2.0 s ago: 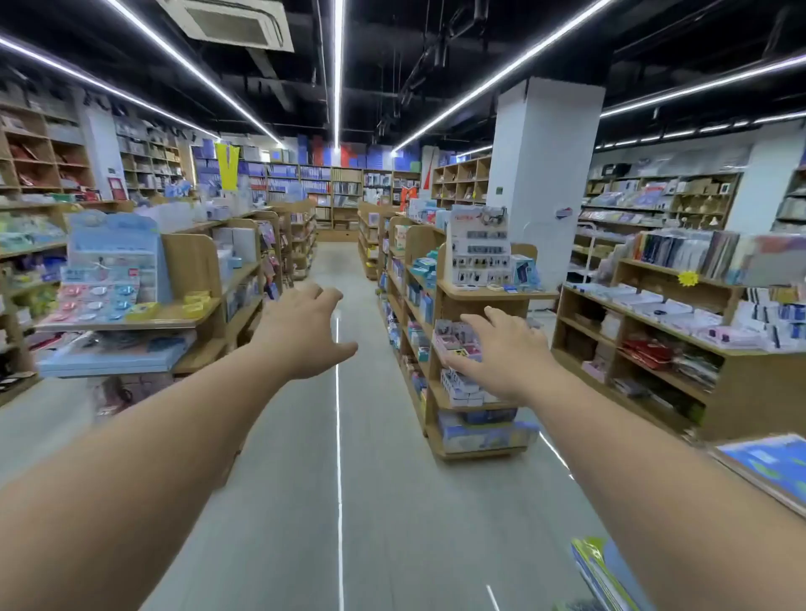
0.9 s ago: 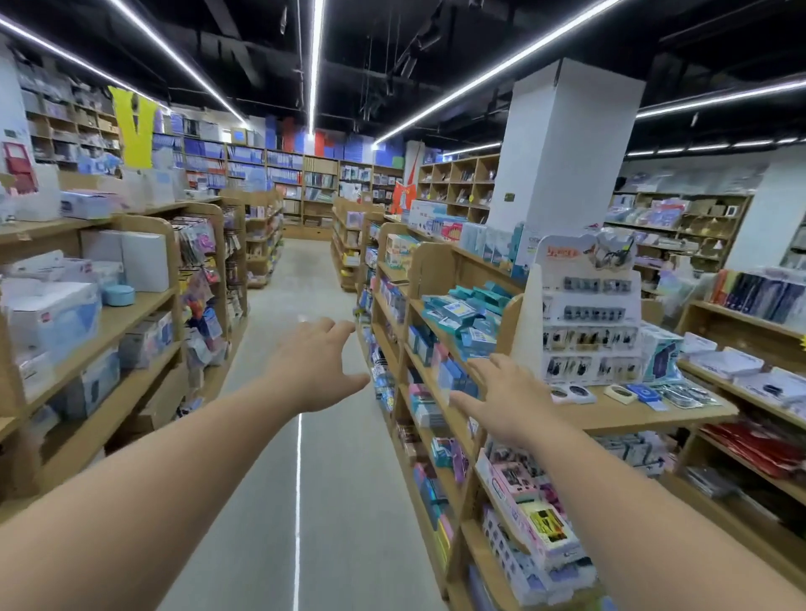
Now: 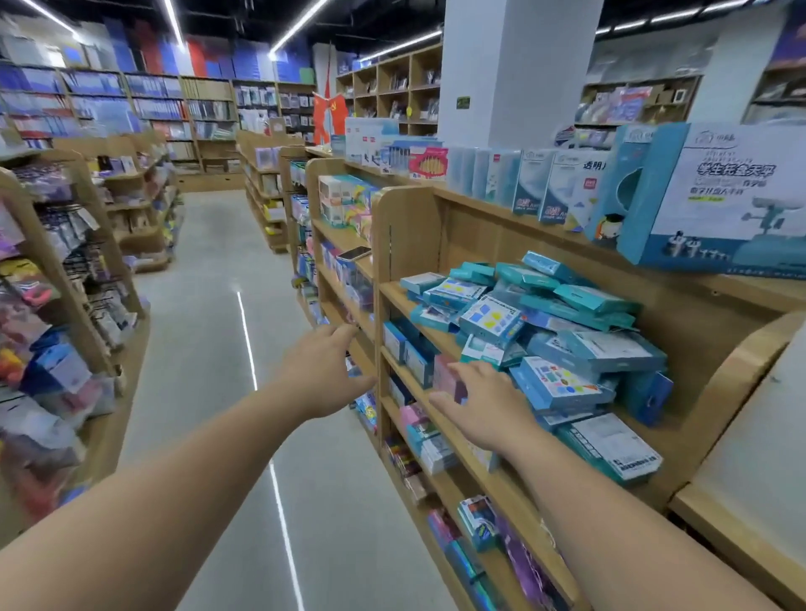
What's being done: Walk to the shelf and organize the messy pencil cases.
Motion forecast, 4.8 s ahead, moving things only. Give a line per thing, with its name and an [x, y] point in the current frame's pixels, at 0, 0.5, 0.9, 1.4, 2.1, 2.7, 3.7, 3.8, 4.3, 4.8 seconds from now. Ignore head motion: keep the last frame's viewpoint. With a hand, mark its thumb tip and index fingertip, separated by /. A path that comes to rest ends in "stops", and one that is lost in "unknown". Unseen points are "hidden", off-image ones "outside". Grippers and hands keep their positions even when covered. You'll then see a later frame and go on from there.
square teal box with white label: [422, 282] [422, 282] [422, 282] [424, 278] [427, 268] [434, 258] [451, 259] stops
tall teal geometry set box: hidden [469, 272] [469, 272] [469, 272] [469, 272] [469, 272] [476, 278] [476, 279] [480, 282] [482, 284]
left hand: [378, 371]/[359, 324] [374, 288]/[371, 270] [395, 273]/[395, 259] [420, 274]/[425, 276] [413, 268]/[420, 257] [428, 251]/[429, 242] [442, 249]/[449, 236] [443, 247]/[452, 232] [448, 265]/[461, 253] [451, 264]/[460, 253]
right hand: [430, 390]/[451, 361] [392, 301]/[413, 293] [394, 265]/[415, 268] [411, 278]/[432, 271] [408, 272]/[443, 258] [423, 267]/[446, 256] [473, 270]/[476, 271] stops

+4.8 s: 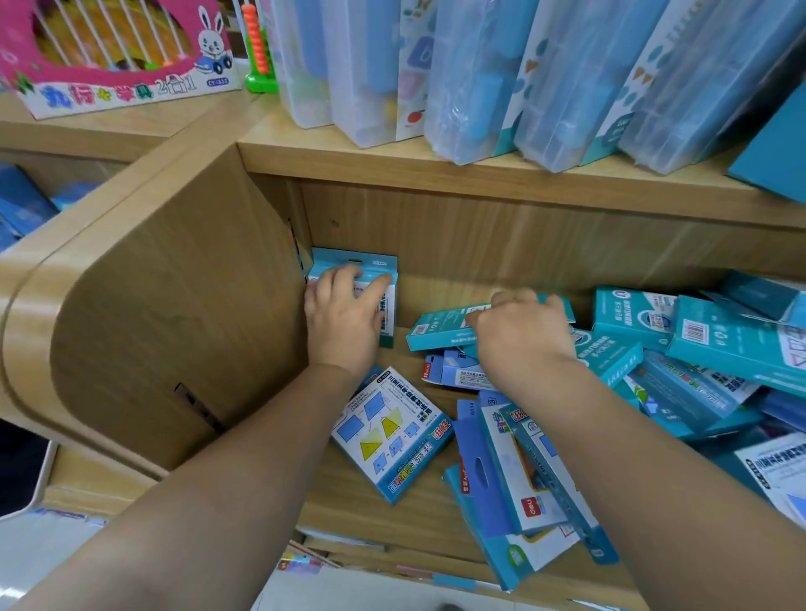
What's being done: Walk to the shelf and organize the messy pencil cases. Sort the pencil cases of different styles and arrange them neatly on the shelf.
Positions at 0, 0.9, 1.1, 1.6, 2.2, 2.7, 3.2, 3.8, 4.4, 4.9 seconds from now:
square teal box with white label: hidden hidden hidden outside outside outside outside outside [559, 532] [352, 330]
tall teal geometry set box: [469, 324] [461, 327] [462, 332] [494, 324] stops
left hand: [370, 317]/[376, 280] [418, 464]/[370, 391] [428, 453]/[371, 393] [727, 496]/[670, 395] outside outside outside outside [506, 535]/[521, 496] [334, 346]/[322, 294]
right hand: [495, 337]/[476, 317] [480, 371]/[467, 331] [482, 372]/[482, 338] outside outside outside outside outside [627, 566]/[705, 540] [397, 327]/[418, 288]

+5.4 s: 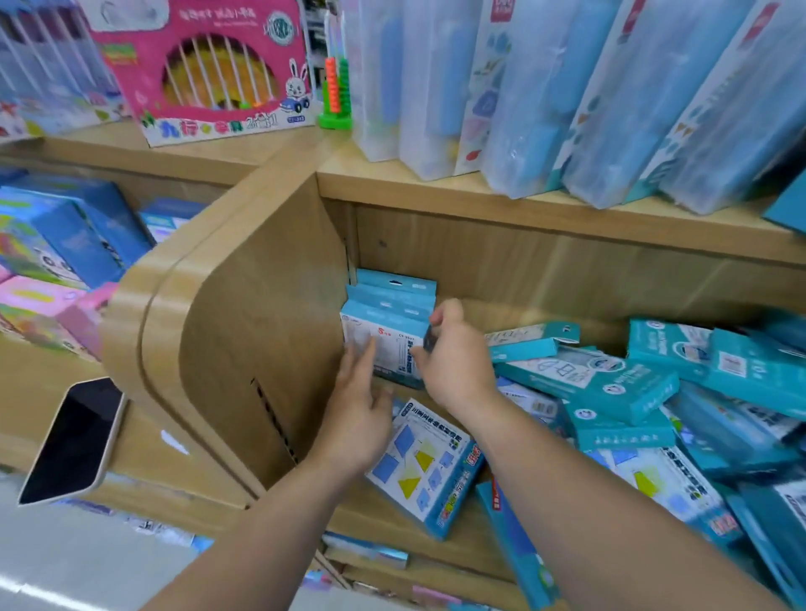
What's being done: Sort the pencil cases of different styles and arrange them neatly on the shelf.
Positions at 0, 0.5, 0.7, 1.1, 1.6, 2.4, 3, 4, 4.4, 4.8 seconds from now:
square teal box with white label: [385, 335] [390, 330] [389, 327] [387, 326] [375, 321] stops
tall teal geometry set box: [526, 340] [526, 340] [526, 340] [526, 340] [519, 345] [530, 316] [421, 379] [554, 425] outside outside
tall teal geometry set box: [586, 377] [586, 377] [586, 377] [586, 377] [560, 378] [617, 377] [525, 362] outside hidden hidden
left hand: [387, 383]/[375, 330] [400, 382]/[397, 330] [404, 378]/[397, 332] [411, 374]/[396, 331] [494, 373]/[497, 329] [502, 329]/[499, 301] [405, 353]/[406, 354] [595, 459]/[590, 405] outside outside
right hand: [417, 349]/[430, 322] [413, 329]/[429, 297] [417, 332]/[432, 300] [485, 333]/[485, 306] [579, 407]/[613, 377] [614, 394]/[644, 377] [614, 373]/[611, 393] [659, 535]/[730, 456] outside outside

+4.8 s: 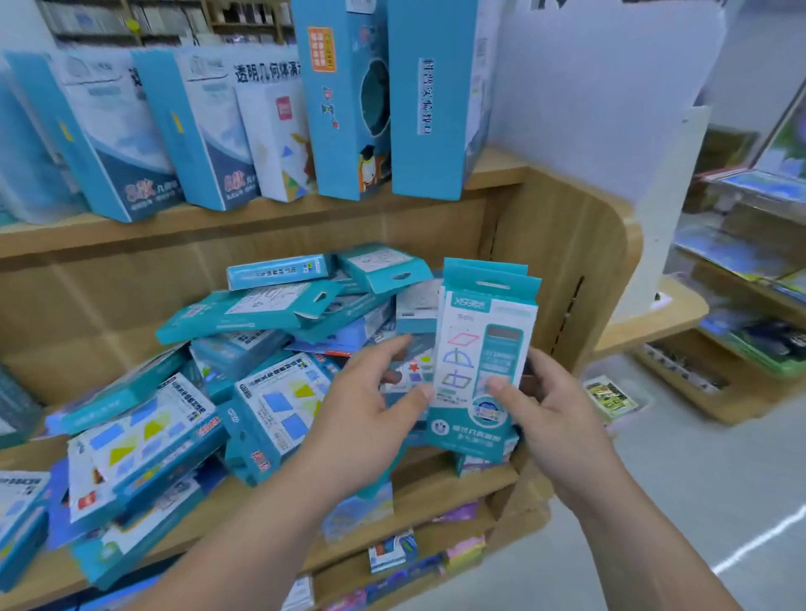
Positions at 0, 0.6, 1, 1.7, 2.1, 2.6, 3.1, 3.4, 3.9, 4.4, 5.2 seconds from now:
tall teal geometry set box: [479, 271] [496, 248] [481, 243] [478, 230] [468, 229] stops
tall teal geometry set box: [481, 365] [494, 285] [495, 260] [502, 236] [498, 236] [509, 229] stops
tall teal geometry set box: [383, 267] [383, 267] [383, 267] [383, 267] [383, 267] [383, 267] [390, 257] [384, 261] [505, 209] [509, 281] [491, 270]
left hand: [424, 380]/[408, 330] [464, 325]/[462, 293] [459, 325]/[454, 296] [463, 318]/[461, 286] [448, 343]/[446, 309] [466, 333]/[457, 297] [391, 295]/[376, 258] [363, 308]/[365, 271] [464, 228]/[449, 210] [479, 292]/[473, 266] [458, 326]/[443, 310]
right hand: [490, 377]/[495, 346] [503, 308]/[521, 286] [483, 294]/[493, 277] [472, 312]/[479, 281] [460, 320]/[461, 285] [466, 308]/[458, 295] [431, 288]/[405, 247] [418, 290]/[394, 253] [520, 228]/[520, 193] [511, 282]/[507, 273] [461, 346]/[475, 299]

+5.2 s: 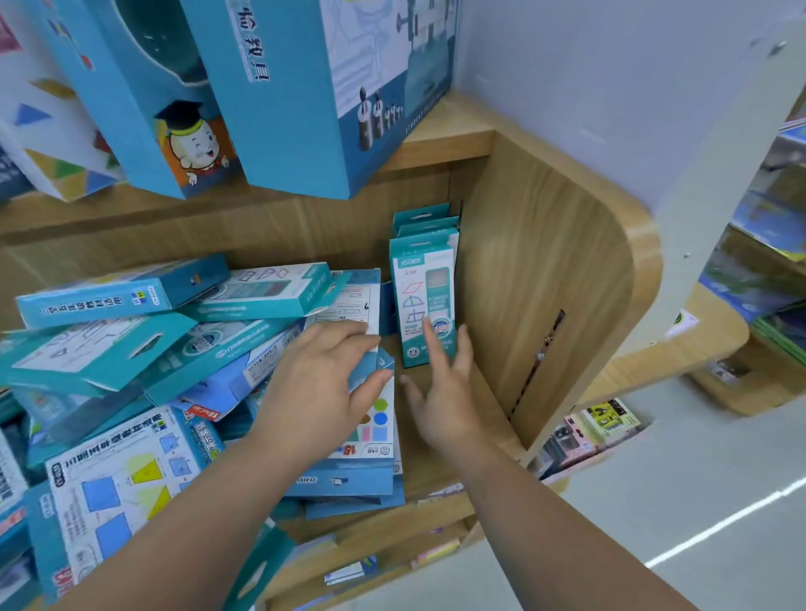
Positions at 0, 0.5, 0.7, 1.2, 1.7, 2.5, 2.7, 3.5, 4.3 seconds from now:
tall teal geometry set box: [426, 297] [426, 286] [428, 287] [435, 280] [436, 248] stops
light blue box with cube drawings: [353, 309] [353, 309] [353, 309] [353, 309] [346, 319] [414, 312] [417, 333] [400, 309] [345, 350]
tall teal geometry set box: [258, 290] [258, 290] [258, 290] [258, 290] [258, 290] [258, 290] [258, 290] [301, 288] [295, 267]
left hand: [383, 371]/[370, 342] [385, 369]/[372, 341] [385, 371]/[371, 340] [387, 370]/[375, 337] [338, 365]/[346, 350] [362, 329]/[342, 285] [338, 344]/[314, 296] [269, 317]/[271, 278] [247, 266]/[217, 219]
right hand: [403, 379]/[425, 317] [402, 345]/[433, 292] [404, 366]/[398, 303] [398, 350]/[402, 302] [387, 357]/[376, 302] [432, 318]/[431, 280] [434, 335]/[434, 307] [417, 283]/[425, 263] [399, 305]/[397, 326]

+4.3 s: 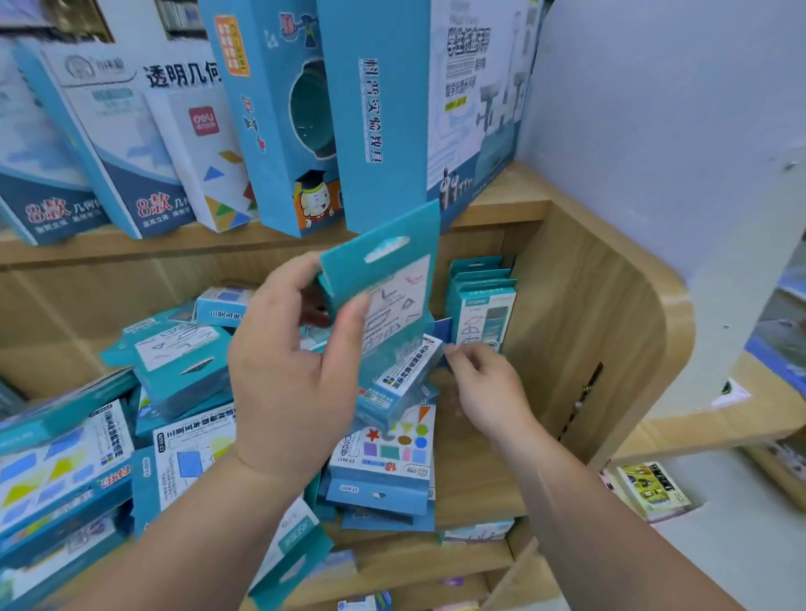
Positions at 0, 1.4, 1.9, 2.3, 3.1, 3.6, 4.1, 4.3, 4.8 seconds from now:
tall teal geometry set box: [382, 296] [482, 360] [491, 334] [495, 332] [490, 323] stops
tall teal geometry set box: [179, 355] [179, 355] [179, 355] [179, 355] [160, 353] [150, 340] outside [77, 362] [394, 365]
left hand: [353, 291]/[336, 256] [482, 328]/[474, 311] [474, 308]/[476, 283] [452, 314]/[462, 280] [163, 406]/[139, 346] [104, 371]/[117, 331] outside [24, 326]/[32, 297] [369, 337]/[375, 317]
right hand: [451, 339]/[447, 357] [483, 391]/[501, 339] [458, 408]/[478, 347] [477, 372]/[488, 336] [224, 369]/[218, 323] [200, 364]/[223, 302] [154, 381]/[211, 324] [97, 368]/[137, 293] [412, 371]/[444, 299]

